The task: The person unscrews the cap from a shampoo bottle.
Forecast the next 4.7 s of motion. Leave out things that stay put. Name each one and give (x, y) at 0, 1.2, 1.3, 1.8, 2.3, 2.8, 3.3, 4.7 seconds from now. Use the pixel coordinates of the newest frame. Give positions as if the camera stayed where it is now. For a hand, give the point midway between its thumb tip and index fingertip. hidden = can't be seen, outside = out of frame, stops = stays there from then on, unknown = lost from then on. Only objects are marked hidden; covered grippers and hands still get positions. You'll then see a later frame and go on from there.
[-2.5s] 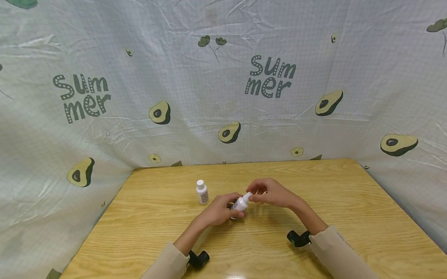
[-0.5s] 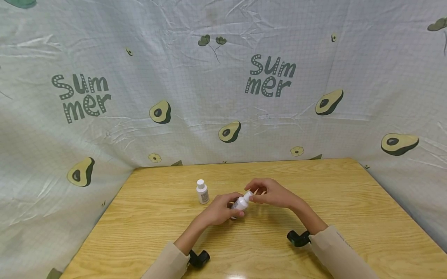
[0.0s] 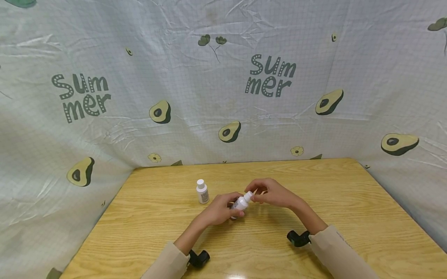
small white bottle: (240, 205) (240, 204) (240, 204) (240, 204) (244, 200) (249, 186) (248, 177) (246, 178)
white bottle cap: (249, 195) (258, 185) (260, 184) (266, 181) (272, 180) stops
left hand: (243, 206) (242, 205) (243, 205) (242, 205) (247, 200) (250, 184) (248, 173) (241, 177)
right hand: (245, 196) (255, 185) (257, 184) (263, 181) (269, 178) (272, 178) (273, 179) (269, 181)

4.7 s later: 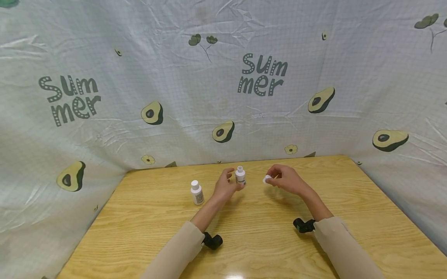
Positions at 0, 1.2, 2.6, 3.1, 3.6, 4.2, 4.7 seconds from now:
white bottle cap: (267, 179) (257, 183) stops
small white bottle: (197, 195) (197, 195) (198, 194) (198, 194) (204, 193) (218, 195) (228, 199)
white bottle cap: (195, 184) (195, 184) (195, 184) (196, 183) (204, 181) (221, 184) (234, 189)
left hand: (236, 176) (187, 169) (198, 192) (198, 193) (204, 190) (219, 194) (229, 199)
right hand: (263, 179) (254, 181) (265, 176) (264, 182) (261, 186) (258, 187) (253, 189)

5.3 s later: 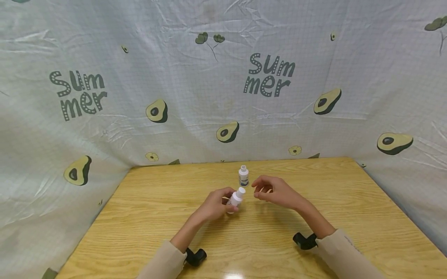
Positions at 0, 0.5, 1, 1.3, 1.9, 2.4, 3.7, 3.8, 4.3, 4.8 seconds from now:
white bottle cap: (241, 191) (246, 194) stops
right hand: (251, 192) (246, 196) stops

